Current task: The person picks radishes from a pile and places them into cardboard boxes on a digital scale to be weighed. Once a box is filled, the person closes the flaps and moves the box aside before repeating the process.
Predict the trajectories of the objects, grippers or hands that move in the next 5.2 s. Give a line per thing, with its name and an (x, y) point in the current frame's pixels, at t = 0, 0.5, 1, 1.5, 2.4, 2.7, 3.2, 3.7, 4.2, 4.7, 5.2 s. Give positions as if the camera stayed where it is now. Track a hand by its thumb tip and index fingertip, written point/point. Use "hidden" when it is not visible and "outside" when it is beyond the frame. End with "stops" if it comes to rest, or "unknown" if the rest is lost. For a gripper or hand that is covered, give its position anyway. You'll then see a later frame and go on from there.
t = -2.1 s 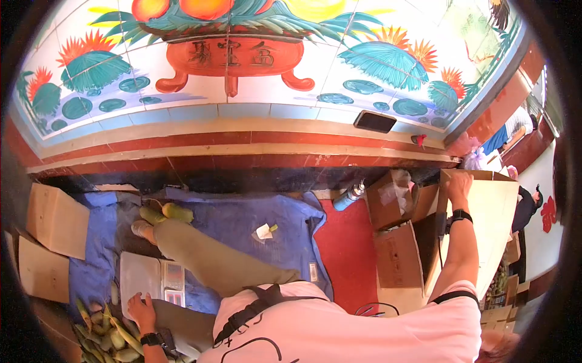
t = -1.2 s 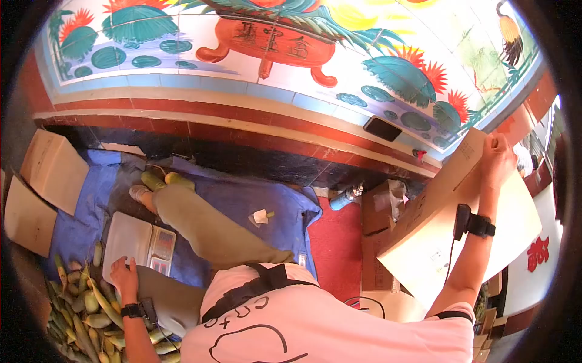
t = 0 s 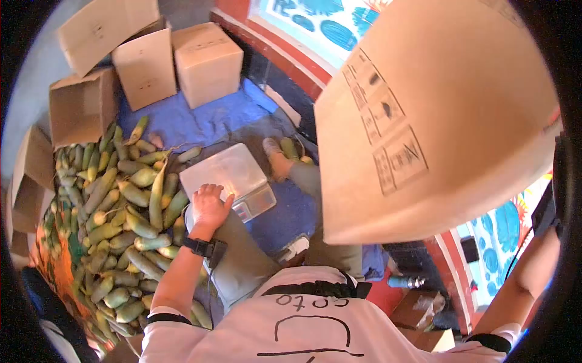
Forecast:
large open cardboard box: (432, 127) (240, 88) (187, 118) (195, 141) (202, 151) (197, 143) (209, 143) (207, 144) (205, 141) (206, 143) (206, 136)
left hand: (230, 197)/(220, 189) (206, 217)/(183, 193) (192, 226)/(168, 208) (193, 231)/(168, 214) (199, 229)/(172, 215) (212, 232)/(180, 212) (209, 221)/(179, 208) (197, 221)/(175, 214) (191, 220)/(170, 215) (185, 224)/(166, 217) (168, 303)/(159, 305)

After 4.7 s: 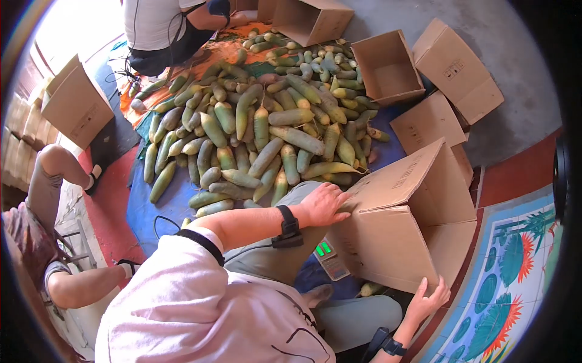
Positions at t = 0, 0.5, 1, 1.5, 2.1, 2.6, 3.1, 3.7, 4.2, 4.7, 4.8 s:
long green radish: (231, 190) (231, 190) (231, 190) (240, 194) (285, 152) (359, 310) (448, 289) (434, 258) hidden hidden hidden
left hand: (346, 216)/(348, 195) (234, 180)/(229, 169) (218, 193)/(209, 184) (239, 201)/(229, 199) (261, 170)/(255, 172) (335, 294)/(342, 278) (404, 266)/(424, 232) (401, 224)/(410, 211) (400, 227)/(406, 214) (401, 228)/(403, 215) (401, 228)/(402, 216)
right hand: (428, 280)/(442, 277) (411, 312)/(422, 308) (409, 311)/(415, 308) (410, 308)/(412, 306) (408, 313)/(410, 310) (367, 335)/(397, 317) (432, 328)/(448, 317) (441, 264)/(448, 262) (421, 261)/(417, 267) (421, 262)/(418, 266) (424, 261)/(421, 264)

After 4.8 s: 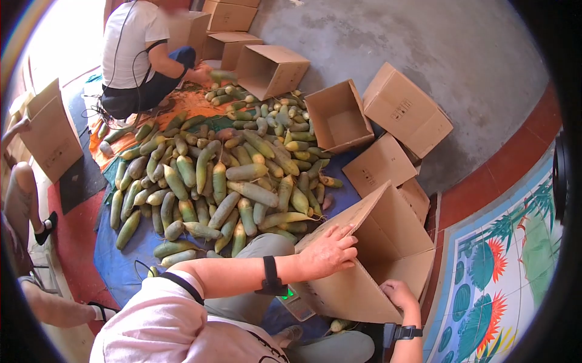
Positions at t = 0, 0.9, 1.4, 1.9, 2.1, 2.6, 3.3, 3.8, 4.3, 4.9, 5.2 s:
stubby green radish: (174, 231) (174, 231) (174, 231) (174, 231) (172, 231) (173, 232) (207, 231) (224, 237) (229, 238) (233, 237) (238, 229)
left hand: (350, 264)/(350, 254) (259, 226)/(260, 207) (201, 235)/(197, 223) (184, 233)/(182, 226) (183, 235)/(182, 232) (181, 241)/(181, 236) (210, 230)/(197, 225) (226, 235)/(212, 229) (229, 235)/(215, 230) (231, 233)/(218, 230) (231, 224)/(222, 222)
right hand: (382, 289)/(380, 292) (391, 336)/(403, 330) (376, 342)/(383, 337) (375, 338)/(380, 333) (375, 338)/(379, 334) (375, 342)/(376, 339) (376, 342)/(378, 338) (377, 349)/(379, 345) stops

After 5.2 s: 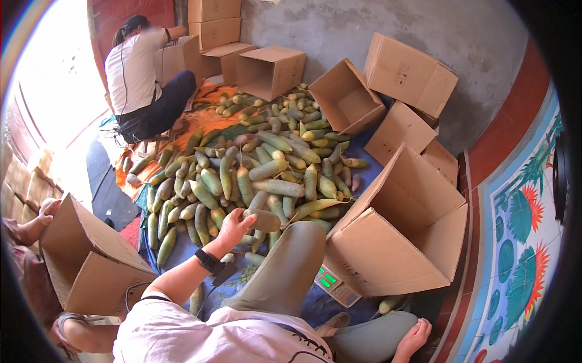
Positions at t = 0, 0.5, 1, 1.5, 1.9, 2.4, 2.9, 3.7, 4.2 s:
stubby green radish: (263, 221) (310, 244) (337, 283) (364, 298) (463, 255) (433, 258) hidden hidden hidden
left hand: (255, 217)/(248, 217) (291, 232)/(297, 233) (321, 263)/(329, 262) (332, 270)/(337, 277) (320, 254)/(324, 259) unknown
right hand: (420, 325)/(421, 321) (394, 312)/(407, 297) (353, 310)/(364, 300) (399, 299)/(397, 308) (498, 273)/(486, 283) (445, 252)/(444, 263) (434, 260)/(432, 263) (430, 260)/(428, 263) (444, 260)/(441, 260)

